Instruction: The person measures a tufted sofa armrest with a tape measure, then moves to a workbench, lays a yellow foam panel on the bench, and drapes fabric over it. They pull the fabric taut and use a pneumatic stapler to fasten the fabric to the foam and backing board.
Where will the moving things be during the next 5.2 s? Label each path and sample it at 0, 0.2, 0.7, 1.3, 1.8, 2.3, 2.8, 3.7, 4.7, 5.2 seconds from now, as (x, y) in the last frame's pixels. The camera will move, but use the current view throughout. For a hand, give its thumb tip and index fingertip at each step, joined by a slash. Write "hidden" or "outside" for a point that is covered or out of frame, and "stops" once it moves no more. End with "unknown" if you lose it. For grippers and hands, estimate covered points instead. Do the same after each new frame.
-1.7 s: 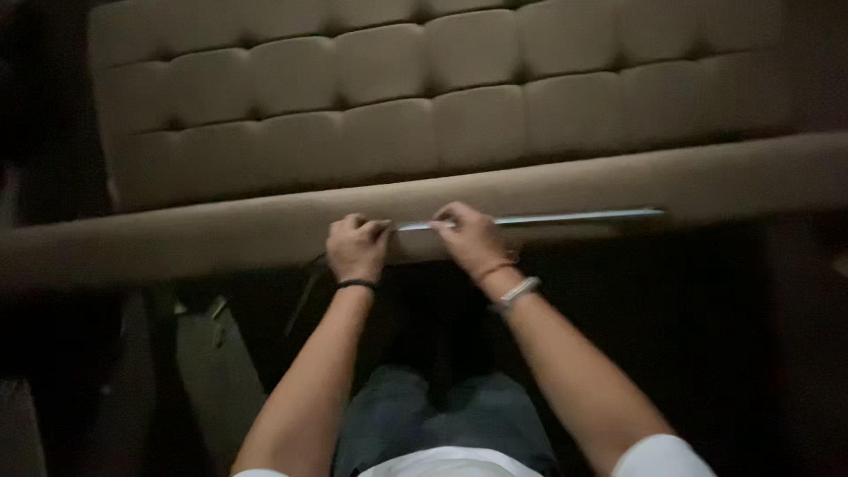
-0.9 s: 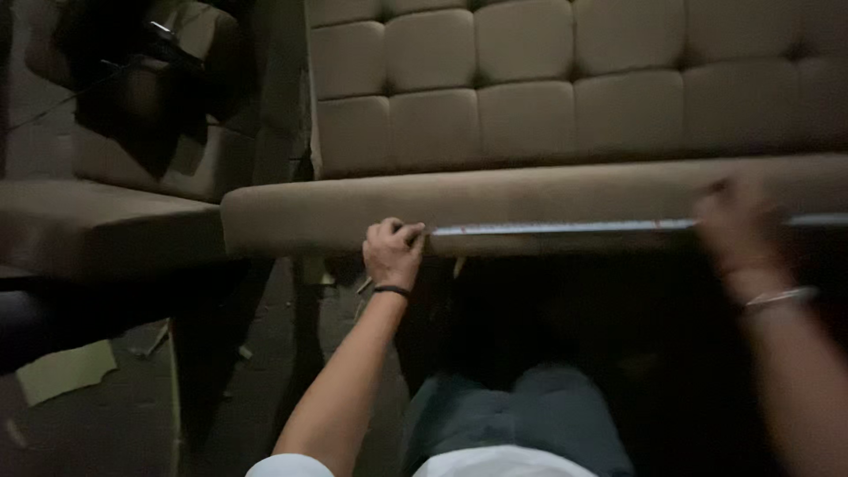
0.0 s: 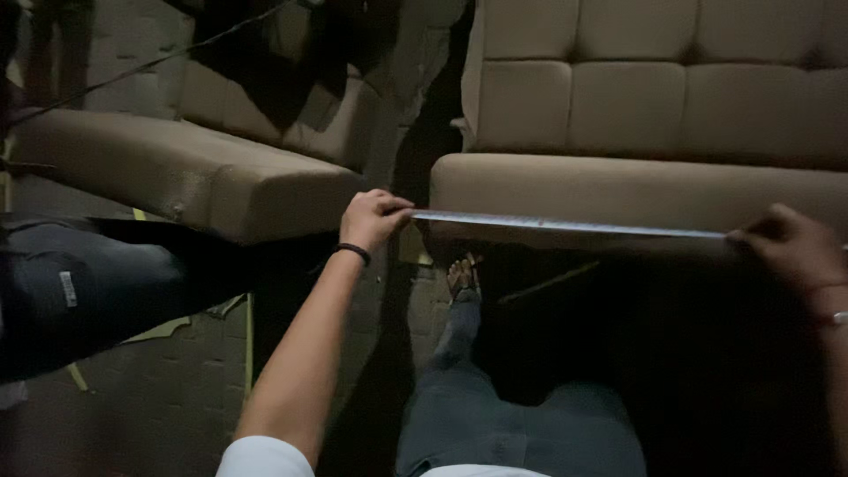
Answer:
metal tape measure: (563, 225) (581, 230) (585, 228) (601, 222) (612, 218) (598, 216) (614, 223) (600, 219) (544, 210) (516, 208)
left hand: (407, 213)/(406, 206) (432, 216)/(432, 212) (440, 215)/(439, 211) (424, 209)/(423, 204) (429, 206)/(429, 201) (430, 204)/(431, 199) (434, 205)/(435, 201) (439, 204)/(437, 200) (443, 200)/(444, 195) (444, 201)/(443, 197)
right hand: (734, 239)/(748, 232) (766, 239)/(778, 241) (767, 243)/(778, 237) (734, 231)/(751, 228) (720, 228)/(737, 223) (713, 224)/(727, 211) (670, 223)/(678, 219) (627, 214)/(629, 207) (560, 208)/(565, 203) (532, 207)/(536, 203)

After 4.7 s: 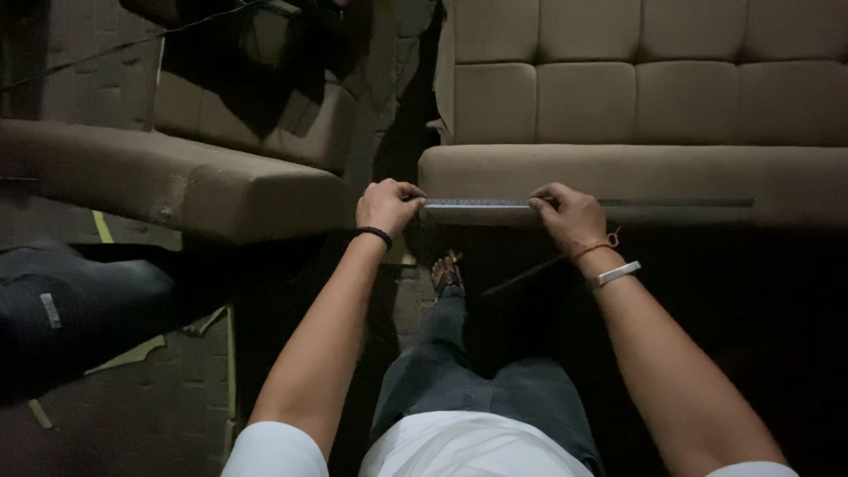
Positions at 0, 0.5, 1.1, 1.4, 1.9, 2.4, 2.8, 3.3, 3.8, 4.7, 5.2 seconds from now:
metal tape measure: (517, 204) (490, 204) (542, 203) (477, 211) (532, 211) (517, 214) (489, 212) (483, 214) (487, 216) (573, 212) (566, 208)
small thin marking stick: hidden hidden hidden hidden hidden hidden (634, 215) (605, 212) (639, 249) (614, 195) (600, 189)
left hand: (421, 200)/(421, 196) (422, 202)/(421, 198) (421, 206)/(420, 203) (422, 206)/(423, 203) (417, 207)/(418, 203) (412, 206)/(410, 200) (391, 207)/(389, 203) (380, 210)/(379, 204) (391, 204)/(391, 200) (458, 210)/(456, 205) (441, 209)/(439, 202)
right hand: (532, 202)/(535, 197) (505, 202)/(508, 198) (470, 203)/(473, 197) (484, 205)/(489, 203) (462, 206)/(468, 205) (608, 227)/(600, 237) (637, 212)/(639, 208) (610, 218)/(612, 215) (648, 254)/(641, 239) (623, 208)/(618, 194) (607, 201)/(602, 188)

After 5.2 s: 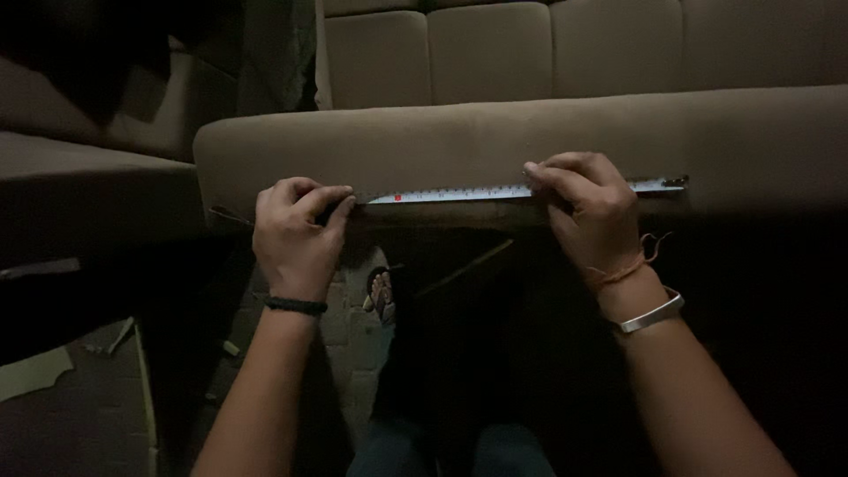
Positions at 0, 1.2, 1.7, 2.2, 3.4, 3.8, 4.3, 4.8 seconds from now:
metal tape measure: (490, 192) (494, 193) (492, 196) (479, 199) (459, 201) (547, 201) (541, 201) (525, 115)
small thin marking stick: (529, 167) (529, 167) (707, 188) (670, 176) (463, 182) (454, 208) (449, 237) hidden
left hand: (347, 202)/(343, 193) (346, 202)/(341, 195) (334, 207)/(330, 199) (326, 205)/(317, 201) (322, 204)/(314, 192) (346, 205)/(339, 198) (364, 209)/(358, 202) (393, 251)/(394, 250)
right hand: (539, 182)/(529, 166) (540, 181)/(529, 167) (723, 192)/(723, 189) (674, 180)/(678, 179) (478, 182)/(470, 180) (464, 208)/(465, 199) (455, 240)/(459, 235) (457, 182)/(437, 174)

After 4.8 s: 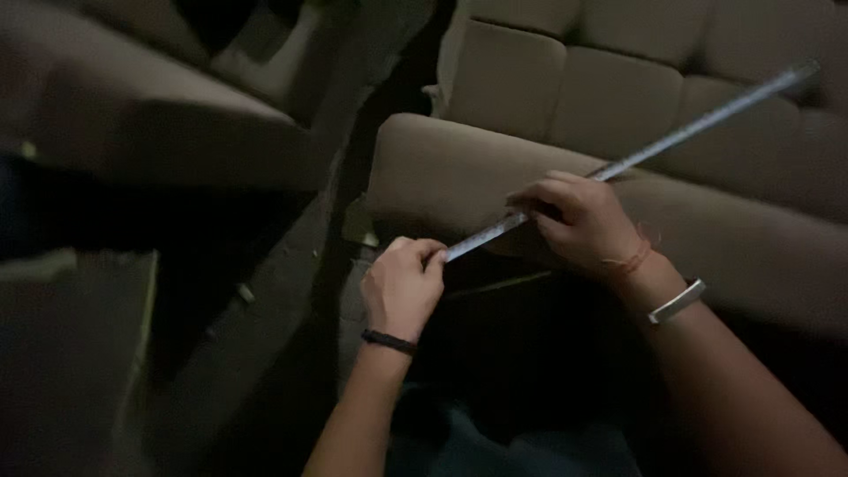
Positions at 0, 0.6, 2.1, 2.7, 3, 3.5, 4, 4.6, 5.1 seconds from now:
metal tape measure: (616, 168) (515, 70) (528, 41) (462, 95) (452, 114) (530, 88) (705, 84) (684, 104) (695, 100)
small thin marking stick: hidden hidden hidden (505, 158) (502, 174) (610, 125) (745, 184) (667, 236) (668, 229)
left hand: (441, 252)/(441, 251) (451, 220)/(446, 218) (474, 210)/(472, 206) (452, 219)/(446, 213) (460, 243)/(458, 235) (493, 252)/(491, 244) (601, 262)/(595, 258) (608, 257)/(599, 253) (617, 254)/(610, 248)
right hand: (529, 209)/(513, 195) (471, 177)/(452, 175) (514, 173)/(498, 167) (516, 160)/(505, 153) (511, 176)/(511, 167) (631, 118)/(635, 120) (769, 180)/(756, 178) (696, 238)/(680, 225) (684, 224)/(673, 213)

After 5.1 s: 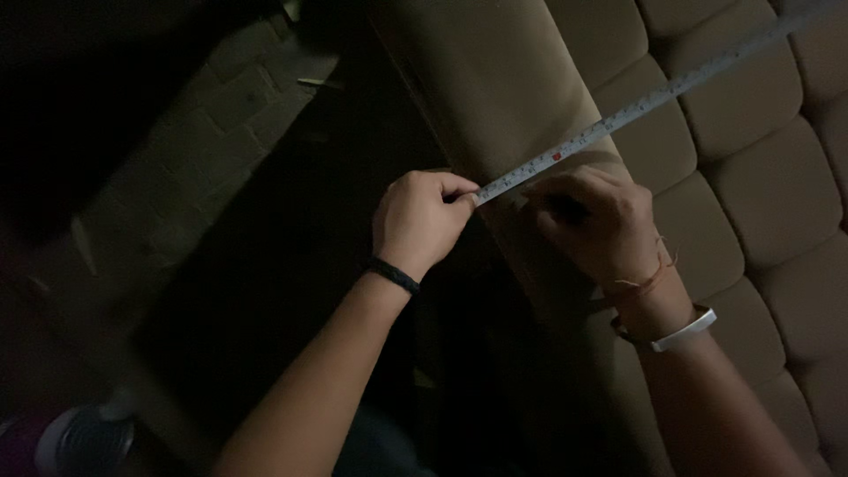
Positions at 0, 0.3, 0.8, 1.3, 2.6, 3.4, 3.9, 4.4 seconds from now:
metal tape measure: (636, 109) (643, 103) (578, 87) (586, 114) (427, 128) (442, 138) (448, 180) (414, 124)
small thin marking stick: (522, 200) (525, 196) (535, 189) (584, 203) (496, 240) (509, 253) (530, 346) (507, 330)
left hand: (473, 198)/(474, 193) (470, 194)/(472, 187) (445, 185)/(444, 177) (408, 207)/(410, 199) outside outside outside outside
right hand: (537, 206)/(536, 188) (536, 198)/(538, 183) (547, 199)/(544, 185) (588, 219)/(586, 196) (502, 247)/(507, 251) (513, 260)/(520, 260) (526, 352)/(526, 349) (505, 335)/(507, 335)

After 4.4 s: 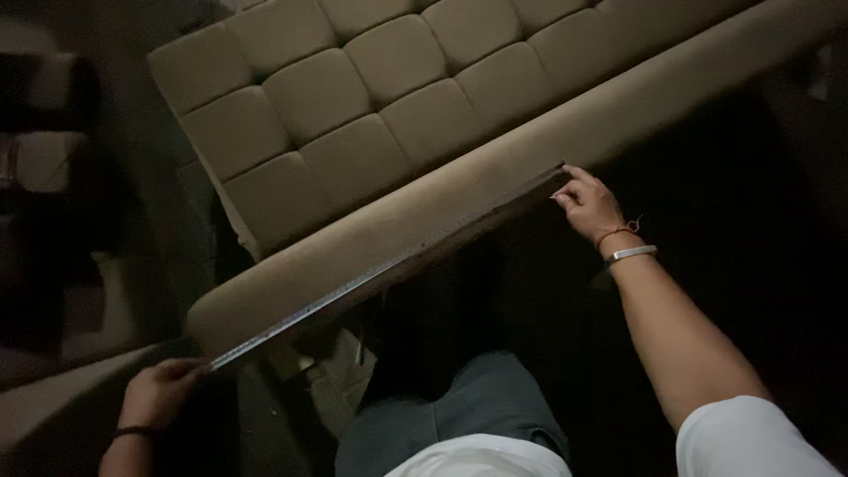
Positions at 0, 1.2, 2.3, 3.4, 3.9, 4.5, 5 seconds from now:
metal tape measure: (384, 269) (529, 151) (550, 165) (486, 201) (521, 167) (572, 145) (578, 138)
small thin marking stick: (554, 196) (472, 237) (489, 248) hidden (609, 139) (651, 117) (660, 115)
left hand: (201, 367)/(204, 364) (425, 209)/(419, 208) (445, 218)/(446, 212) (386, 254)/(385, 244) (418, 229)/(418, 221) (457, 213)/(455, 206) (451, 212)/(449, 205)
right hand: (558, 198)/(558, 197) (477, 236)/(477, 240) (490, 247)/(489, 247) (608, 164)/(608, 161) (614, 140)/(610, 136) (657, 117)/(655, 111) (663, 113)/(665, 111)

